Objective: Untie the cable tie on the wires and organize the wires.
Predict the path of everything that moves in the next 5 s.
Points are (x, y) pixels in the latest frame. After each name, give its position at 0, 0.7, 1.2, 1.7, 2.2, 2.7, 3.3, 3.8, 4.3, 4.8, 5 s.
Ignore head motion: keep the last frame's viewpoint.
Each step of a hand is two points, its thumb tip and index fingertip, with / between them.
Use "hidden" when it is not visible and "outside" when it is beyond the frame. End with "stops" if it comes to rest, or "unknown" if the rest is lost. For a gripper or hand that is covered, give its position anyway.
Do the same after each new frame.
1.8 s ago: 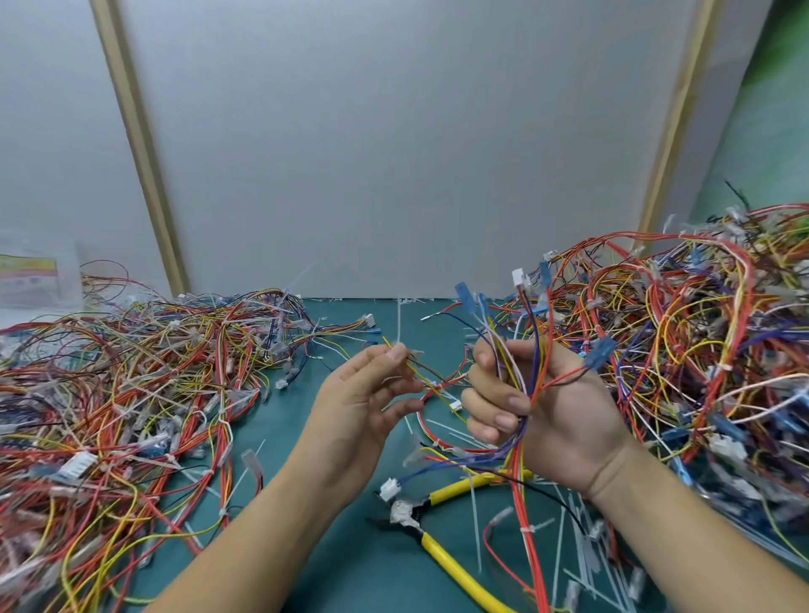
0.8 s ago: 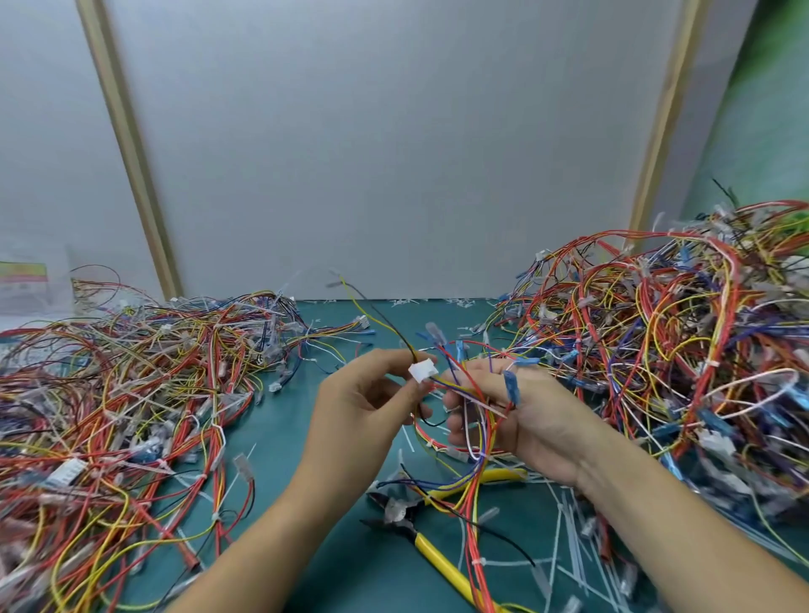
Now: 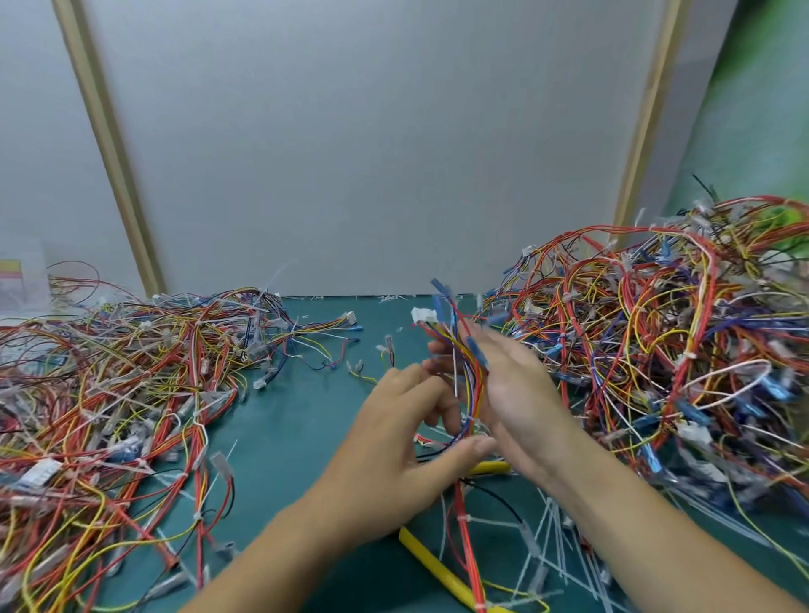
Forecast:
multicolored wire harness with cable ties: (463, 449) (397, 443) (394, 448) (437, 430) (458, 423) (436, 427) (413, 424) (419, 424) (404, 425) (402, 434) (392, 442)
left hand: (489, 437)/(450, 434) (408, 361)/(401, 385) (404, 365)/(401, 391) (390, 357)/(408, 385) (411, 384)/(412, 381) (396, 367)/(397, 366) (369, 356)/(386, 347) (378, 354)/(388, 340) (370, 353)/(377, 344) (396, 369)/(395, 405) (394, 395)/(394, 414)
right hand: (461, 321)/(431, 329) (442, 346)/(433, 319) (415, 375)/(419, 381) (452, 361)/(452, 370) (465, 344)/(464, 348) (415, 381)/(407, 411) (437, 360)/(424, 378) (438, 358)/(438, 380) (407, 421)/(409, 429) (401, 424)/(409, 427) (399, 436)/(403, 443)

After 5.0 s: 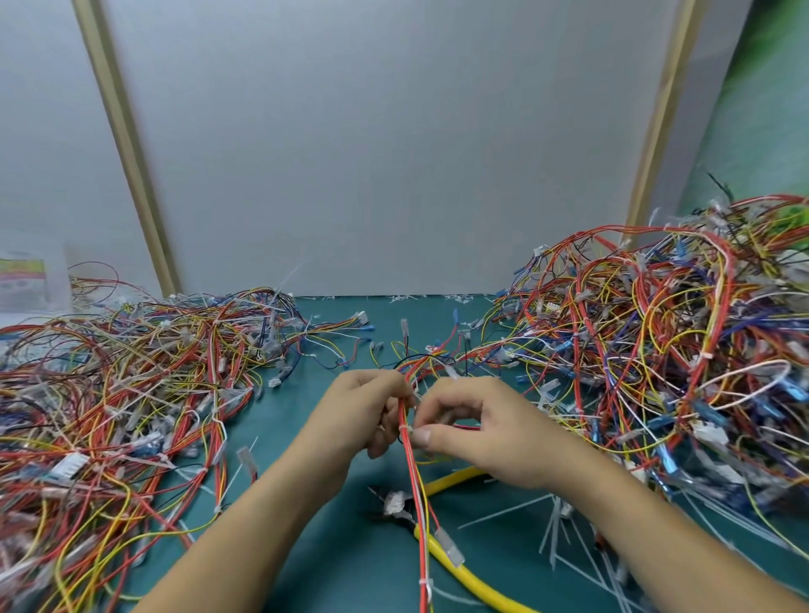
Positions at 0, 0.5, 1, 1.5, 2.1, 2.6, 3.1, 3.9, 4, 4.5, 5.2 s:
multicolored wire harness with cable ties: (407, 440) (421, 443) (419, 442) (411, 436) (433, 434) (431, 409) (424, 443) (422, 417) (422, 417) (421, 422) (410, 406)
left hand: (408, 393)/(409, 412) (411, 404)/(400, 418) (396, 401)/(380, 414) (412, 402)/(397, 417) (450, 410)/(427, 444) (435, 362)/(442, 395) (435, 417)/(440, 442) (434, 405)/(436, 425) (433, 405)/(431, 428) (436, 426)/(430, 443) (408, 386)/(405, 388)
right hand: (414, 434)/(418, 440) (425, 422)/(452, 442) (419, 428)/(451, 448) (421, 401)/(433, 411) (443, 365)/(448, 377) (460, 369)/(451, 364) (447, 416)/(461, 437) (458, 389)/(452, 403) (436, 414)/(435, 423) (438, 416)/(467, 455) (444, 403)/(454, 426)

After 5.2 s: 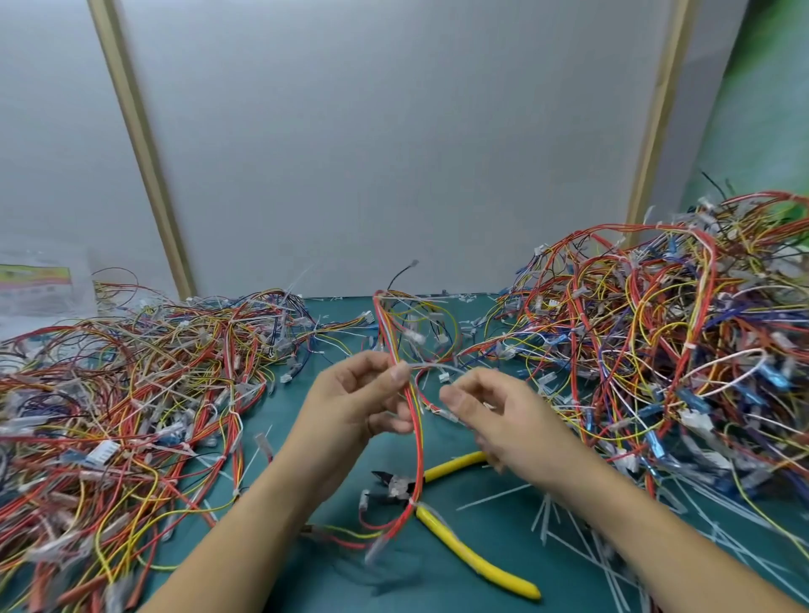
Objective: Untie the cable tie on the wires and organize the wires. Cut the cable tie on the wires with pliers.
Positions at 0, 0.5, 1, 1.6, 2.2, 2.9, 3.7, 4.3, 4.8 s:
multicolored wire harness with cable ties: (411, 394) (446, 386) (421, 387) (418, 390) (424, 390) (371, 356) (342, 346) (366, 353) (374, 356)
yellow-handled cutting pliers: (429, 495) (429, 495) (429, 495) (429, 495) (429, 495) (435, 498) (489, 449) (453, 402) (444, 403)
left hand: (409, 376)/(406, 378) (446, 405)/(435, 419) (434, 392)/(436, 412) (435, 400)/(420, 421) (433, 407)/(429, 415) (368, 345)/(373, 351) (339, 337)/(329, 345) (372, 343)/(361, 355) (377, 352)/(373, 357)
right hand: (442, 391)/(452, 413) (434, 395)/(443, 420) (438, 406)/(449, 426) (444, 405)/(459, 424) (448, 398)/(462, 419) (444, 558)/(418, 457) (521, 458)/(476, 449) (453, 397)/(441, 423) (441, 384)/(435, 418)

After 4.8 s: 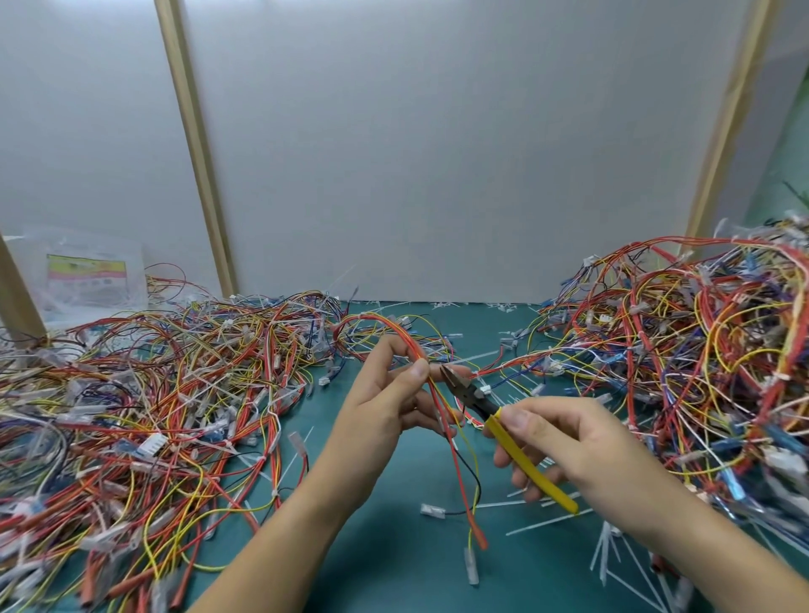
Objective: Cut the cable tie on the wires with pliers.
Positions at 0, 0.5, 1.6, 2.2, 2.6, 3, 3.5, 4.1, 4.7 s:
multicolored wire harness with cable ties: (423, 367) (424, 367) (428, 368) (469, 398) (506, 437) (514, 430) (472, 422) (474, 430) (485, 419)
yellow-handled cutting pliers: (496, 421) (493, 425) (489, 424) (536, 374) (535, 373) (533, 377) (508, 398) (516, 394) (539, 379)
left hand: (427, 363)/(422, 367) (429, 361)/(424, 364) (432, 367)/(424, 369) (476, 432)/(465, 399) (499, 498)/(514, 453) (510, 467)/(507, 470) (476, 409)/(472, 420) (477, 422)/(476, 439) (487, 432)/(478, 402)
right hand: (498, 402)/(488, 437) (505, 415)/(489, 448) (500, 412)/(480, 455) (523, 400)/(501, 389) (515, 402)/(500, 387) (504, 421)/(502, 393) (488, 426)/(481, 409) (491, 422)/(491, 406) (506, 407)/(509, 394)

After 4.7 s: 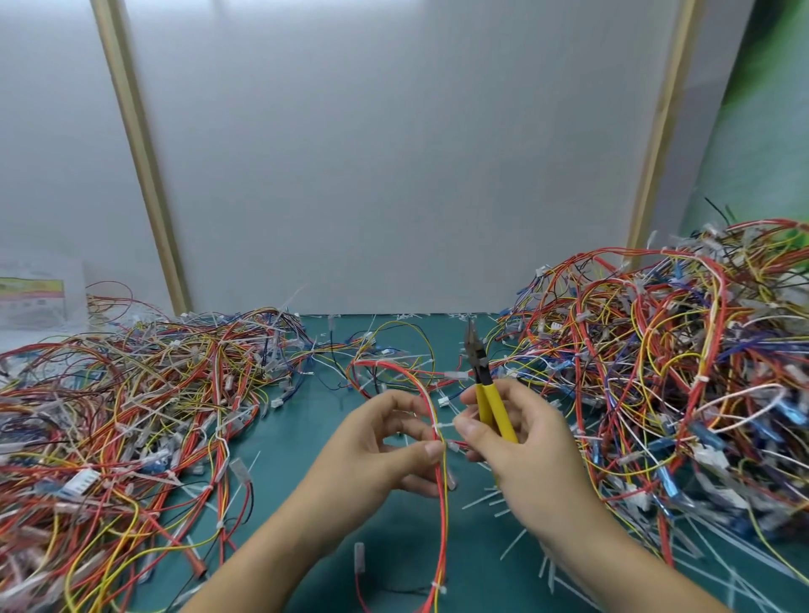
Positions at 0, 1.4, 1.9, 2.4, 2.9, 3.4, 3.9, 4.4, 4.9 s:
multicolored wire harness with cable ties: (437, 432) (402, 402) (404, 405) (406, 409) (467, 450) (435, 452) (424, 461) (449, 448) (395, 425)
yellow-handled cutting pliers: (487, 391) (453, 431) (453, 434) (468, 409) (503, 379) (477, 404) (473, 408) (497, 392) (481, 390)
left hand: (439, 446)/(431, 415) (403, 401)/(393, 357) (402, 403)/(395, 358) (407, 407)/(397, 368) (457, 522)/(461, 479) (426, 403)/(412, 430) (440, 447)/(432, 453) (451, 455)/(421, 429) (386, 400)/(382, 387)
right hand: (458, 419)/(459, 406) (435, 430)/(443, 466) (436, 426)/(446, 469) (454, 409)/(452, 443) (474, 406)/(468, 391) (453, 423)/(453, 419) (451, 430)/(448, 424) (469, 414)/(473, 401) (473, 390)/(465, 399)

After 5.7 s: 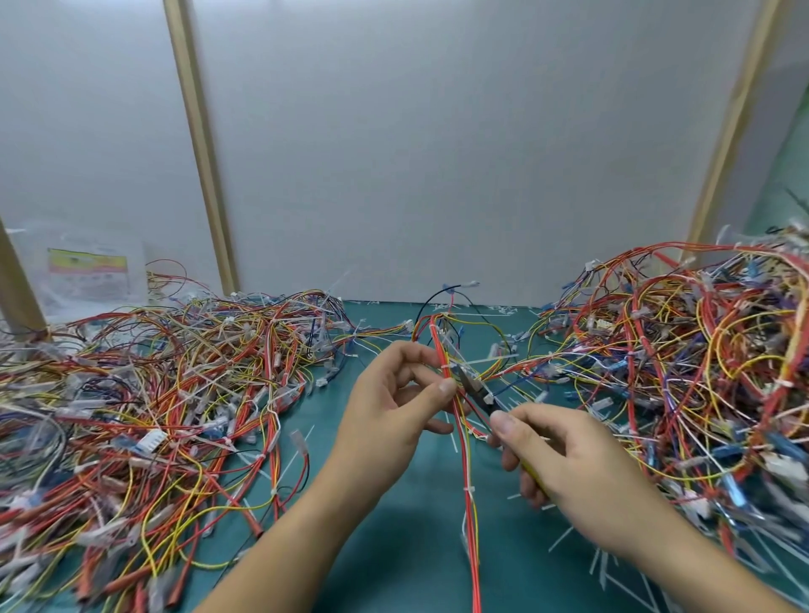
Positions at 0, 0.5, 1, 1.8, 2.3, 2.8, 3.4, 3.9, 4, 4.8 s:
multicolored wire harness with cable ties: (456, 407) (457, 407) (459, 406) (464, 410) (464, 410) (465, 413) (525, 437) (529, 438) stops
yellow-handled cutting pliers: (499, 426) (499, 421) (498, 422) (501, 422) (504, 421) (548, 380) (531, 398) (528, 403) (532, 401) (557, 377)
left hand: (447, 383)/(443, 366) (448, 384)/(443, 366) (450, 381)/(444, 367) (461, 385)/(450, 370) (458, 386)/(450, 368) (463, 392)/(452, 377) (443, 389)/(447, 377) (441, 390)/(450, 377) (440, 388)/(446, 366) (470, 414)/(466, 380)
right hand: (499, 417)/(494, 450) (498, 418)/(493, 451) (498, 415)/(491, 452) (499, 414)/(489, 455) (500, 412)/(494, 459) (520, 383)/(515, 409) (503, 427)/(497, 424) (507, 427)/(506, 425) (510, 424)/(510, 418) (518, 402)/(524, 395)

